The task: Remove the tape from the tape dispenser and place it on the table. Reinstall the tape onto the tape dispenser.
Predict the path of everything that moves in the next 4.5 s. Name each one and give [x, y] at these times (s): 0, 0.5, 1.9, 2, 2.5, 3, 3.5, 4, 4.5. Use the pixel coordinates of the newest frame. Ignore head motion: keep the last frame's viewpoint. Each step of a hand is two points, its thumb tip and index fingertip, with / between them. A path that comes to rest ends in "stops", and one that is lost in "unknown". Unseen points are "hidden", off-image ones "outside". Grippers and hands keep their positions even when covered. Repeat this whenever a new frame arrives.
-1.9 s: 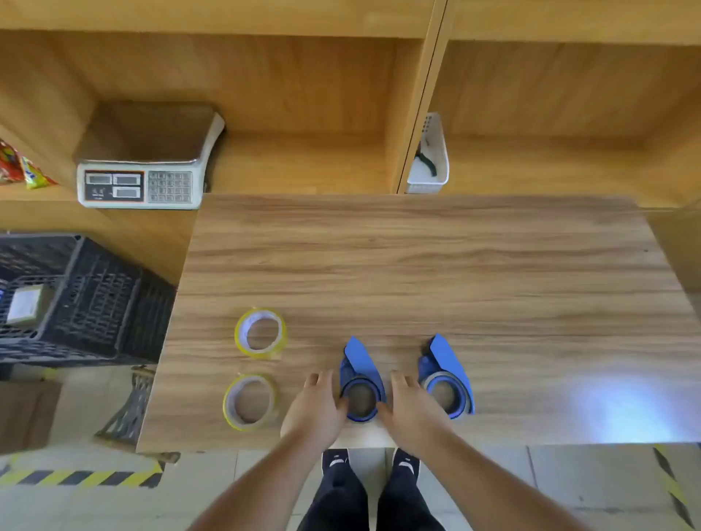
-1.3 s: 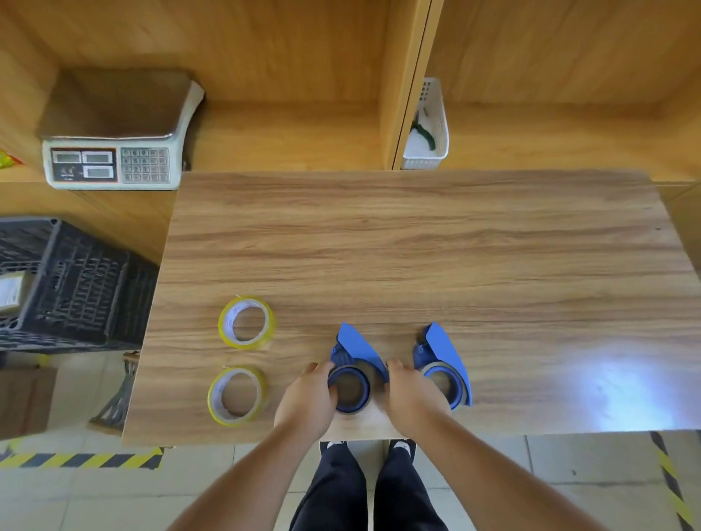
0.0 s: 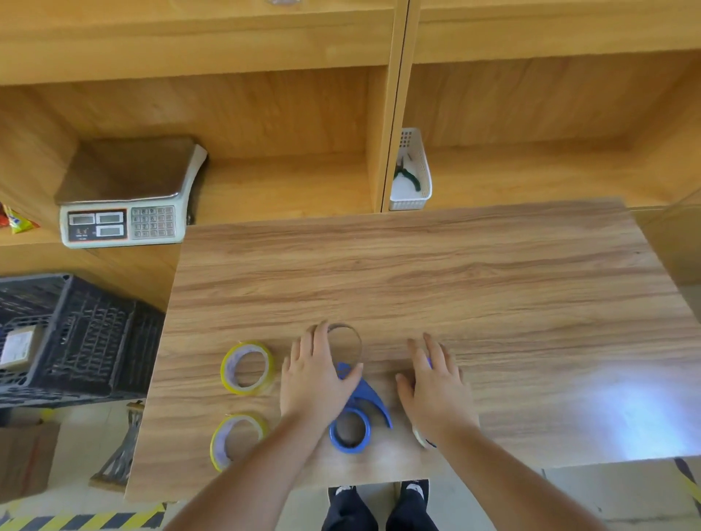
blue tape dispenser: [438, 401] [438, 401] [445, 397] [446, 398] [452, 405] stops
thin tape roll with red print: [342, 344] [347, 304] stops
clear tape roll with white core: [423, 437] [423, 437] [446, 418] [447, 419] [451, 429] [451, 378] [432, 305] [430, 294] [430, 294]
left hand: [360, 363]/[327, 322] [364, 314]/[335, 283] [465, 441]/[434, 391] [465, 440]/[436, 393] [456, 449]/[445, 396] [468, 404]/[445, 347] [446, 320]/[426, 272] [441, 311]/[428, 263] [417, 330]/[400, 277]
right hand: [402, 373]/[412, 337] [412, 347]/[430, 311] [468, 423]/[472, 396] [471, 424]/[473, 396] [485, 420]/[481, 397] [485, 382]/[490, 350] [481, 339]/[494, 309] [482, 337]/[497, 311] [437, 342]/[452, 309]

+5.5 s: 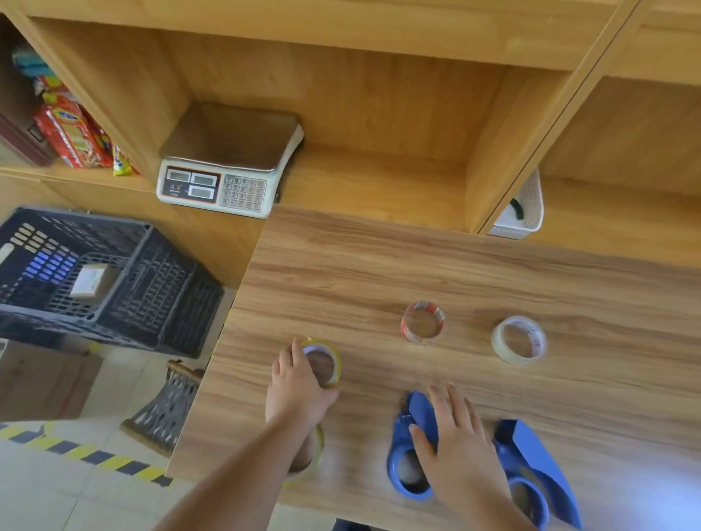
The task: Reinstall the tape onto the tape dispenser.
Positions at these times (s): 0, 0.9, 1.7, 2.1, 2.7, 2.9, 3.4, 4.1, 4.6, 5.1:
blue tape dispenser: [414, 440] [422, 437] [431, 440] stops
yellow tape roll: [319, 365] [413, 473] [416, 463] [420, 463] [401, 462] stops
yellow tape roll: [303, 451] [303, 451] [303, 451] [303, 451] [297, 448] [296, 446] [425, 448] [541, 512] [535, 505] [544, 512]
left hand: [339, 385]/[293, 337] [449, 517]/[393, 435] [458, 499]/[402, 437] [447, 483]/[388, 430] [321, 470]/[260, 417] [322, 468]/[269, 419] [453, 489]/[393, 404] outside/[510, 468] outside/[502, 464] outside/[496, 492]
right hand: [413, 421]/[433, 379] [463, 443]/[473, 400] [475, 455]/[481, 410] [473, 458]/[478, 413] [369, 464]/[378, 411] [386, 456]/[394, 406] [508, 456]/[519, 409] [606, 495]/[606, 453] [597, 498]/[592, 458] [540, 473]/[538, 431]

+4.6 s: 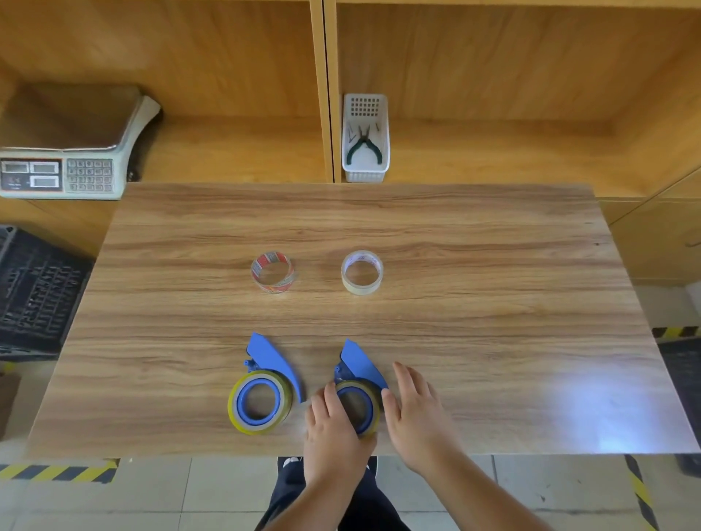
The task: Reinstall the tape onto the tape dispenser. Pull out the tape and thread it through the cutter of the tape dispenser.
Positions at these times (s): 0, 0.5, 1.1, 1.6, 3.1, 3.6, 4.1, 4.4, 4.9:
blue tape dispenser: [266, 378] [266, 378] [263, 378] [265, 380] [261, 305] [258, 343] [241, 375] [227, 364] [248, 356]
yellow tape roll: [260, 401] [260, 401] [274, 403] [275, 407] [279, 333] [280, 369] [294, 389] [298, 383] [302, 374]
left hand: [377, 426]/[331, 380] [327, 434]/[303, 400] [250, 404]/[230, 381] [242, 407]/[241, 390] [150, 325]/[168, 296] [89, 414]/[150, 375] [112, 364]/[132, 363] [187, 335]/[213, 315] [175, 255]/[192, 256]
right hand: [387, 386]/[397, 357] [328, 375]/[339, 343] [261, 387]/[294, 345] [260, 403]/[278, 382] [247, 377]/[251, 339] [244, 419]/[230, 397] [254, 437]/[217, 440] [245, 443]/[204, 412] [256, 430]/[202, 417]

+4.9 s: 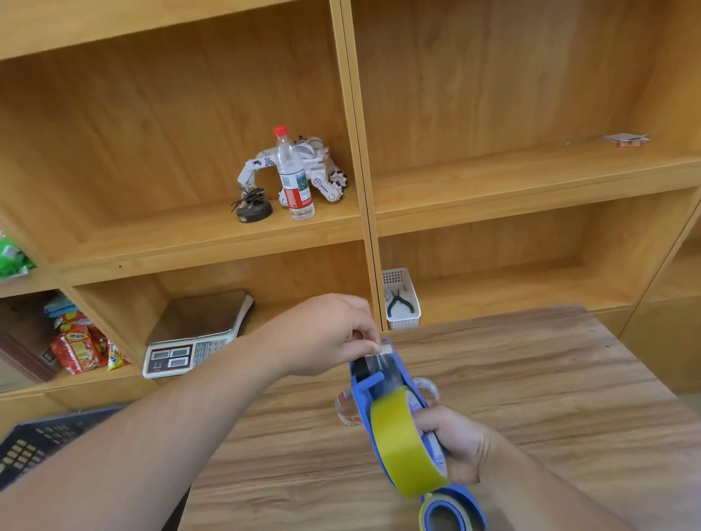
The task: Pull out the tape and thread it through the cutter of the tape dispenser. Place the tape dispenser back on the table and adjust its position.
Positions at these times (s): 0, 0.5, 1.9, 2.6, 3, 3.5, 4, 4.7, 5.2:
blue tape dispenser: [389, 407] [379, 399] [336, 437] [336, 449] [330, 481] [332, 503] [334, 510] stops
blue tape dispenser: [453, 509] [453, 509] [453, 509] [453, 509] [453, 509] [453, 509] [453, 509] [433, 502] [443, 511]
yellow tape roll: [409, 441] [392, 441] [350, 481] [327, 481] [323, 507] [325, 529] outside [327, 526] [327, 526]
yellow tape roll: [446, 516] [446, 516] [446, 516] [446, 516] [446, 516] [446, 516] [446, 516] [430, 521] [443, 528]
left hand: [379, 345]/[376, 349] [338, 331]/[333, 338] [318, 395]/[323, 394] [288, 421]/[295, 431] [306, 503]/[308, 499] [313, 520]/[313, 514] [315, 522]/[317, 517] [387, 504]/[378, 484] [438, 519]/[422, 511]
right hand: [402, 444]/[375, 439] [393, 443]/[374, 429] [360, 472]/[338, 462] [342, 485]/[329, 468] [331, 508]/[331, 488] [330, 519]/[336, 508] [337, 521]/[347, 493] [423, 488]/[438, 453] [446, 513]/[457, 475]

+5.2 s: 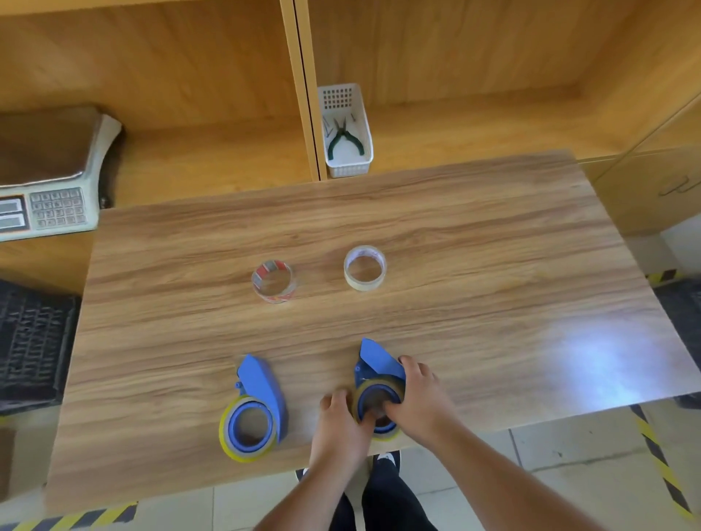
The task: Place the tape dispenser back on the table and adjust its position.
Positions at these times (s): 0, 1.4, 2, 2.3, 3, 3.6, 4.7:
blue tape dispenser: [379, 383] [384, 290] [392, 323] [387, 344] [402, 333] [393, 337] [362, 378]
yellow tape roll: [378, 406] [380, 322] [399, 370] [402, 394] [423, 382] [413, 390] [387, 432]
left hand: [374, 406]/[357, 395] [340, 310]/[337, 299] [367, 347]/[371, 345] [386, 353]/[386, 361] [422, 288]/[425, 296] [351, 242]/[348, 247] [345, 311]/[359, 314]
right hand: [384, 403]/[400, 357] [393, 319]/[387, 308] [416, 378]/[395, 362] [409, 402]/[377, 386] [415, 395]/[387, 382] [432, 396]/[401, 380] [403, 431]/[374, 419]

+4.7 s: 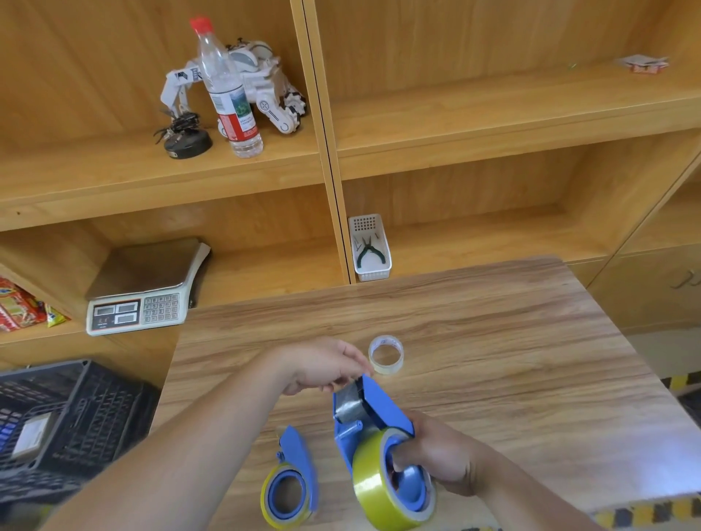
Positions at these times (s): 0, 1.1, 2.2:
blue tape dispenser: [375, 436] [389, 458] [384, 465]
yellow tape roll: [393, 478] [387, 484] [383, 490]
left hand: [359, 376]/[369, 379] [377, 478]/[370, 465] [371, 482]/[359, 472]
right hand: [399, 465]/[379, 459] [396, 473]/[402, 454] [388, 477]/[403, 452]

